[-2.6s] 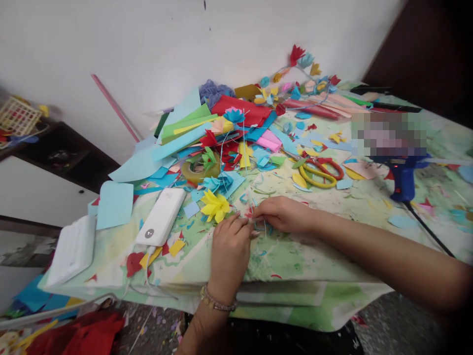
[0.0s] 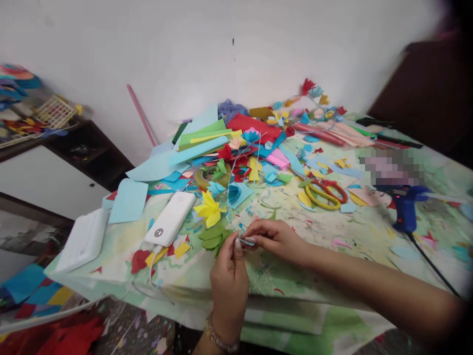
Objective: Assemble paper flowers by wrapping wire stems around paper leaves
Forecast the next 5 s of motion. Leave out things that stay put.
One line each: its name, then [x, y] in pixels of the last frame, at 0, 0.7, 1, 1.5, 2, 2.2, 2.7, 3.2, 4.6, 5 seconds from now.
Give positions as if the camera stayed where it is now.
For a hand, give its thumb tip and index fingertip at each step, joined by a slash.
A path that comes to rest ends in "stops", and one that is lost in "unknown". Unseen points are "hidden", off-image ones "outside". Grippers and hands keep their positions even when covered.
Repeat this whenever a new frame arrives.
wire stem with colorful paper flowers: [220, 187] [203, 181] [204, 171] [234, 129] [244, 130] [247, 156] [236, 178] [239, 180] [239, 185] [238, 184]
left hand: [238, 246]/[237, 235] [206, 238]/[214, 231] [204, 226]/[214, 222] [207, 203]/[217, 203] [218, 195]/[221, 198] [227, 204]/[229, 203] [220, 217]/[226, 212] [226, 223]/[229, 217] [226, 242]/[231, 229] [238, 242]/[229, 224]
right hand: [249, 241]/[243, 240] [236, 175]/[230, 177] [235, 179]/[220, 189] [237, 145]/[232, 148] [251, 141]/[246, 148] [250, 167]/[249, 172] [242, 206]/[241, 204] [230, 257]/[230, 245] [241, 226]/[243, 229] [241, 223]/[244, 225]

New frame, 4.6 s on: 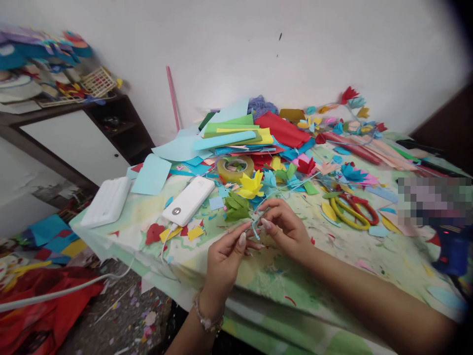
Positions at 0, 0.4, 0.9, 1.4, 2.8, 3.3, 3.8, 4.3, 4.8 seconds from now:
left hand: [246, 236]/[251, 224] [259, 238]/[249, 218] [252, 226]/[244, 213] [255, 229]/[249, 216] [260, 233]/[254, 218] [259, 237]/[253, 219] [262, 238]/[260, 222] stops
right hand: [266, 223]/[266, 227] [266, 219]/[267, 223] [261, 220]/[262, 224] [264, 220]/[268, 227] [264, 228]/[268, 235] [276, 206]/[273, 212] [277, 207]/[274, 212] [282, 223]/[291, 231] [276, 226]/[276, 228]

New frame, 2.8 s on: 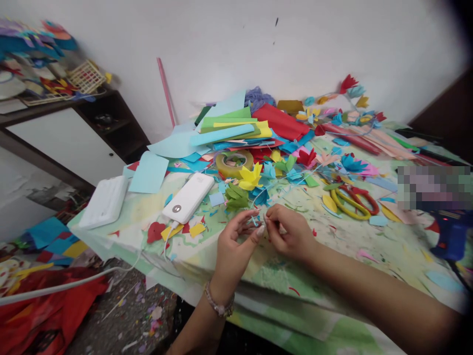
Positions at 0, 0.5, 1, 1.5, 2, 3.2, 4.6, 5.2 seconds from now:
right hand: [266, 222]/[271, 229] [278, 200]/[275, 205] [279, 201]/[276, 206] [285, 217]/[294, 224] [278, 219]/[278, 221] [270, 222]/[276, 227] [259, 212]/[264, 217] [257, 212]/[260, 216]

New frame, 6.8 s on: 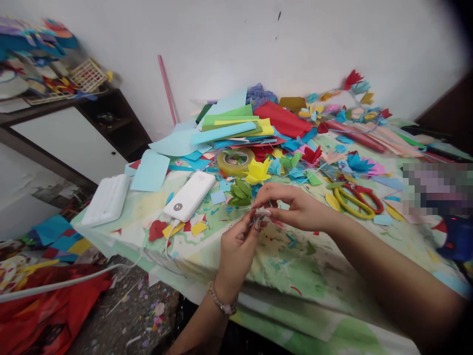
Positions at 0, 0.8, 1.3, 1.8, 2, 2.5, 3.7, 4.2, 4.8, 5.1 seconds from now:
wire stem with colorful paper flowers: [275, 168] [276, 166] [277, 167] [279, 165] [280, 165] [280, 165] [288, 162] [283, 164] stops
left hand: [260, 222]/[260, 209] [256, 221]/[245, 202] [257, 224]/[237, 203] [255, 227]/[233, 205] [256, 227]/[229, 206] [258, 227]/[232, 204] [255, 229]/[259, 239] stops
right hand: [262, 214]/[255, 212] [252, 216]/[257, 214] [252, 218]/[261, 222] [251, 222]/[263, 229] [249, 222]/[262, 228] [254, 219]/[259, 225] [254, 223]/[252, 221] [258, 219]/[248, 217] [255, 212]/[250, 218] [253, 214]/[248, 210]

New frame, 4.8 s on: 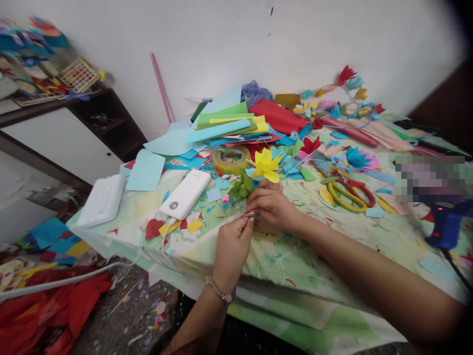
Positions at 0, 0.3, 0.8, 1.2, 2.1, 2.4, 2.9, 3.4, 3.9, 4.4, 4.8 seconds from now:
wire stem with colorful paper flowers: [279, 161] [277, 161] [274, 161] [270, 163] [266, 165] [264, 164] [265, 166] stops
left hand: [252, 219]/[255, 235] [250, 218]/[252, 235] [250, 217]/[252, 232] [250, 216]/[255, 215] [232, 207]/[228, 221] [228, 207]/[224, 219] [221, 209]/[223, 218] [218, 213]/[221, 221] [232, 226]/[233, 214] [234, 218]/[241, 219] [234, 219]/[240, 222]
right hand: [249, 208]/[245, 214] [247, 209]/[242, 206] [247, 209]/[249, 213] [250, 209]/[250, 213] [249, 212]/[250, 216] [250, 209]/[254, 215] [255, 215]/[257, 221] [261, 223]/[259, 228] [255, 224]/[255, 227] [252, 222]/[254, 225] [253, 219]/[252, 224]

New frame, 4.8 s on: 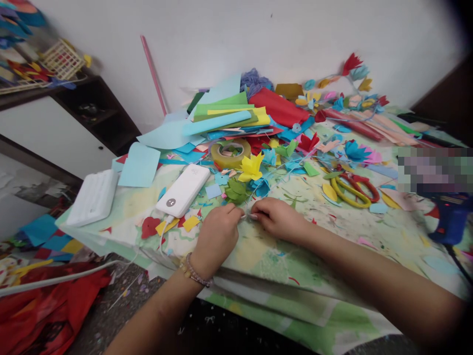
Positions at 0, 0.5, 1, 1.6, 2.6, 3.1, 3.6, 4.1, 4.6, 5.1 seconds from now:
wire stem with colorful paper flowers: [270, 161] [268, 156] [267, 156] [273, 152] [271, 160] [272, 161] [273, 164] [331, 114] [341, 124] [348, 116]
left hand: [235, 216]/[242, 219] [234, 212]/[246, 214] [242, 210]/[251, 216] [248, 210]/[252, 219] [255, 212]/[261, 220] [252, 223]/[262, 212] [258, 211]/[268, 205] [323, 84]/[334, 98] [376, 76]/[387, 94] [376, 99]/[393, 73]
right hand: [255, 216]/[254, 221] [254, 208]/[259, 214] [260, 205]/[260, 212] [260, 206]/[258, 206] [265, 218]/[264, 212] [262, 216]/[261, 212] [267, 212]/[265, 211] [344, 115]/[339, 80] [374, 105]/[362, 109] [402, 71]/[386, 85]

